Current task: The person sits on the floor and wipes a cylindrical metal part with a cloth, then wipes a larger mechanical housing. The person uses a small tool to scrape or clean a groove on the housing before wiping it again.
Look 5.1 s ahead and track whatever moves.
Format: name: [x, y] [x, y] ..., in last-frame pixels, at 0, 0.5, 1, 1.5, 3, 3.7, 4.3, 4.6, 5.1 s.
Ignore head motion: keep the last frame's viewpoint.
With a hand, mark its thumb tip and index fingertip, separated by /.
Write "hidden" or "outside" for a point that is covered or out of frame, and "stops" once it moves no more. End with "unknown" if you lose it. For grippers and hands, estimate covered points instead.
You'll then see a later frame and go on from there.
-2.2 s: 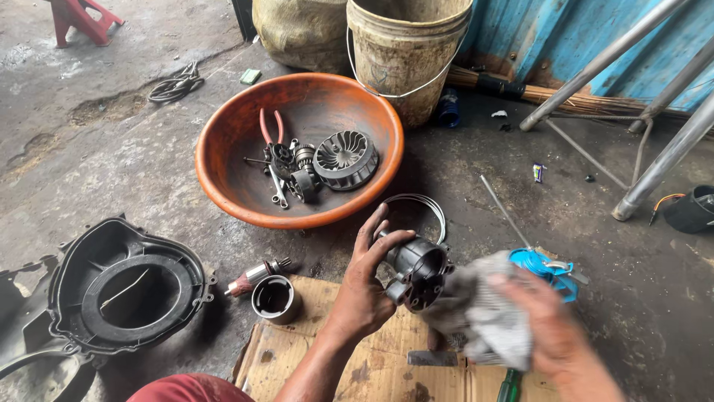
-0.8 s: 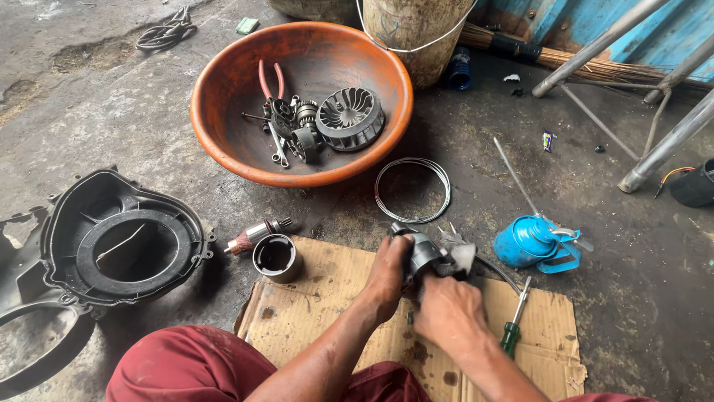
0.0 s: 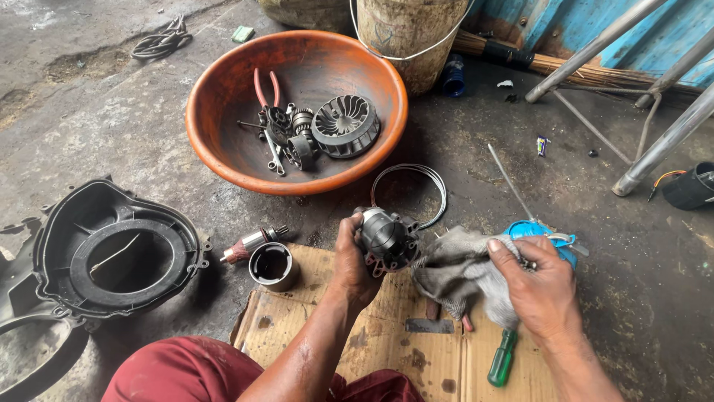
dark metal starter motor housing: [386, 239] [419, 253] [422, 242] [423, 240] [424, 235] [408, 248] [386, 243] [362, 226] [381, 244]
grey cloth rag: [466, 274] [441, 269] [448, 275] [413, 299] [410, 336] [409, 325] [395, 324] [449, 310] [471, 263]
left hand: [356, 215]/[385, 215] [421, 240]/[410, 237] [445, 245]/[416, 222] [446, 256]/[428, 219] [442, 250]/[414, 227] [431, 241]/[423, 228] [385, 218]/[397, 215] [342, 205]/[382, 183] [370, 233]/[415, 220]
right hand: [491, 248]/[495, 251] [410, 309]/[423, 292] [418, 292]/[418, 280] [417, 307]/[404, 269] [425, 291]/[424, 282] [408, 311]/[405, 305] [405, 294]/[393, 273] [521, 265]/[486, 256] [529, 233]/[494, 233]

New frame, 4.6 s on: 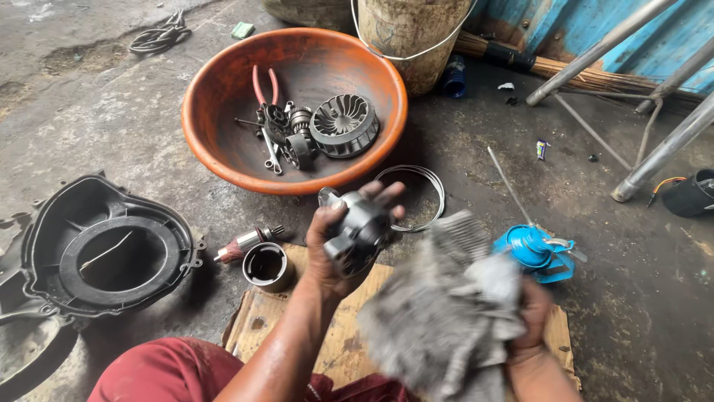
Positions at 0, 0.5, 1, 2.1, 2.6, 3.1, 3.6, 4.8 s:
dark metal starter motor housing: [357, 229] [377, 248] [358, 233] [393, 258] [374, 238] [356, 227] [356, 231] [413, 250]
grey cloth rag: [444, 315] [467, 268] [468, 253] [428, 265] [428, 265] [407, 273] [420, 263] [384, 341]
left hand: [337, 208]/[378, 186] [365, 237]/[412, 224] [339, 210]/[374, 202] [366, 215]/[409, 219] [347, 205]/[396, 202] [322, 194]/[366, 188] [311, 203]/[365, 190] [432, 265]/[429, 228]
right hand: [518, 270]/[483, 261] [527, 238]/[491, 238] [555, 231]/[544, 221] [404, 326]/[408, 283] [463, 254]/[441, 242] [403, 300]/[412, 284] [439, 254]/[429, 253] [405, 305]/[403, 287]

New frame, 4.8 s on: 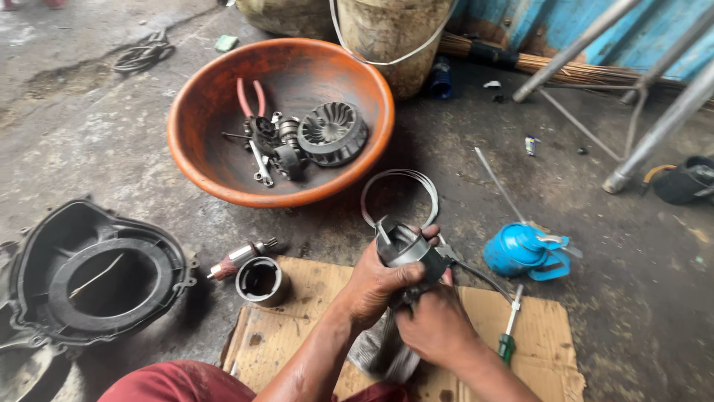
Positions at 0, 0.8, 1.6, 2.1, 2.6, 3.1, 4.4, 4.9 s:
dark metal starter motor housing: [407, 252] [390, 245] [357, 231] [381, 242] [379, 241] [383, 240] [359, 236] [369, 231]
grey cloth rag: [386, 344] [393, 334] [390, 335] [388, 325] [395, 320] [399, 307] [382, 303] [415, 297]
left hand: [427, 266]/[422, 229] [403, 255]/[401, 218] [340, 217]/[373, 197] [374, 230]/[389, 215] [373, 233]/[393, 216] [357, 207]/[386, 213] [331, 220]/[359, 217] [326, 200]/[371, 196]
right hand: [405, 306]/[401, 288] [410, 317]/[381, 287] [424, 299]/[405, 282] [396, 300]/[390, 269] [410, 270]/[405, 260] [414, 275]/[411, 258] [385, 286]/[388, 270] [448, 247]/[447, 249]

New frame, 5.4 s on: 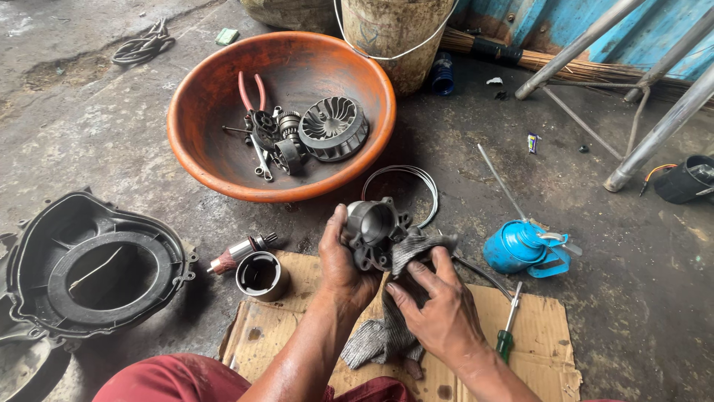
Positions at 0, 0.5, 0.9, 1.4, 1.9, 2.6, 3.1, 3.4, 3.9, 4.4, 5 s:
dark metal starter motor housing: [375, 232] [369, 229] [392, 240] [386, 237] [362, 231] [376, 244] [367, 228] [367, 233] [371, 232] [409, 242] [377, 226]
grey cloth rag: [399, 301] [415, 302] [395, 327] [386, 329] [421, 283] [395, 303] [427, 296] [396, 286] [417, 305] [406, 325] [435, 285]
left hand: [340, 208]/[375, 208] [330, 204]/[367, 200] [362, 211]/[382, 218] [355, 210]/[377, 215] [323, 207]/[359, 202] [341, 223]/[371, 226] [328, 209]/[364, 200] [325, 216]/[364, 209] [329, 214]/[366, 208] [410, 255]/[404, 222] [345, 203]/[382, 202]
right hand: [389, 285]/[407, 260] [443, 253]/[428, 254] [414, 265]/[423, 260] [408, 281]/[408, 267] [469, 239]/[460, 239] [387, 293]/[387, 263] [453, 251]/[453, 236] [386, 298]/[397, 250] [428, 269]/[425, 247] [413, 284]/[411, 250] [476, 247]/[454, 225]

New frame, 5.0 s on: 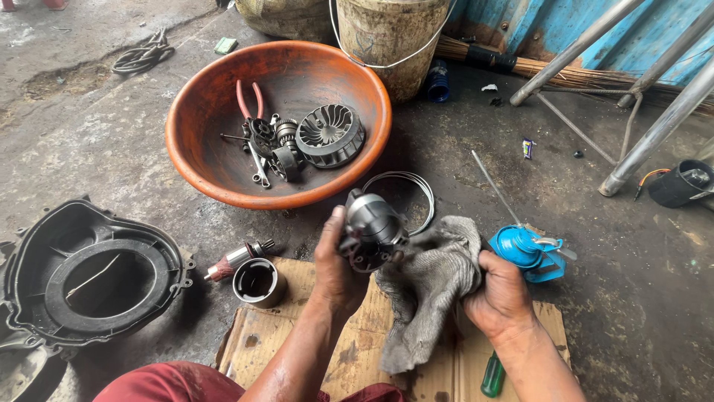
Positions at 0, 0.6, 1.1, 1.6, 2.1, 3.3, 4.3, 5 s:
dark metal starter motor housing: [371, 230] [369, 230] [411, 258] [410, 262] [411, 252] [427, 262] [419, 273] [429, 261]
grey cloth rag: [430, 288] [435, 299] [390, 296] [402, 289] [396, 277] [398, 261] [438, 257] [473, 246]
left hand: [339, 208]/[376, 207] [333, 211]/[369, 201] [413, 263]/[403, 225] [423, 266]/[407, 228] [417, 270]/[408, 217] [421, 267]/[413, 225] [431, 304]/[417, 214] [442, 290]/[409, 226]
right hand: [469, 250]/[448, 228] [484, 245]/[456, 241] [449, 311]/[408, 271] [388, 329]/[405, 304] [422, 280]/[404, 295] [416, 319]/[410, 301] [442, 271]/[434, 254] [495, 239]/[478, 232]

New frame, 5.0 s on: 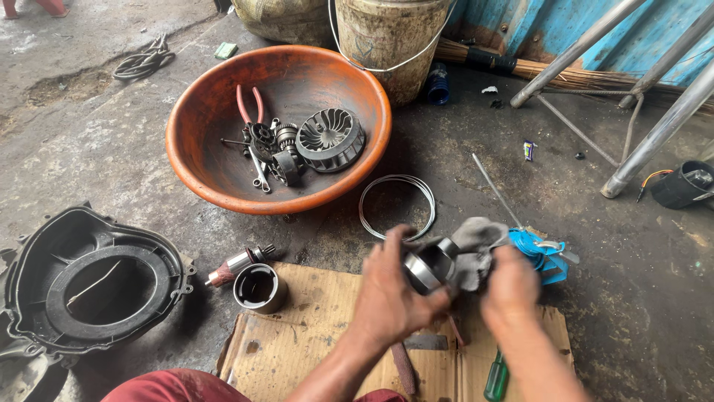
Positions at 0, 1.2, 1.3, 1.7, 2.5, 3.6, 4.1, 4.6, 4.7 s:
dark metal starter motor housing: [431, 266] [431, 284] [424, 268] [431, 259] [395, 238] [432, 258] [433, 278] [382, 237] [375, 236]
grey cloth rag: [474, 250] [448, 261] [452, 264] [457, 269] [447, 260] [482, 256] [449, 262] [464, 280] [463, 279]
left hand: [443, 295]/[410, 231] [450, 307]/[417, 229] [442, 287]/[404, 220] [426, 255]/[417, 222] [387, 244]/[374, 214] [414, 265]/[411, 242] [440, 306]/[422, 248] [363, 228]/[369, 216] [350, 225]/[358, 216]
right hand: [496, 243]/[480, 236] [445, 272]/[435, 266] [452, 260]/[439, 260] [462, 257]/[449, 250] [427, 276]/[432, 265] [524, 227]/[492, 223] [458, 248]/[447, 242] [506, 242]/[522, 228] [512, 253]/[521, 242]

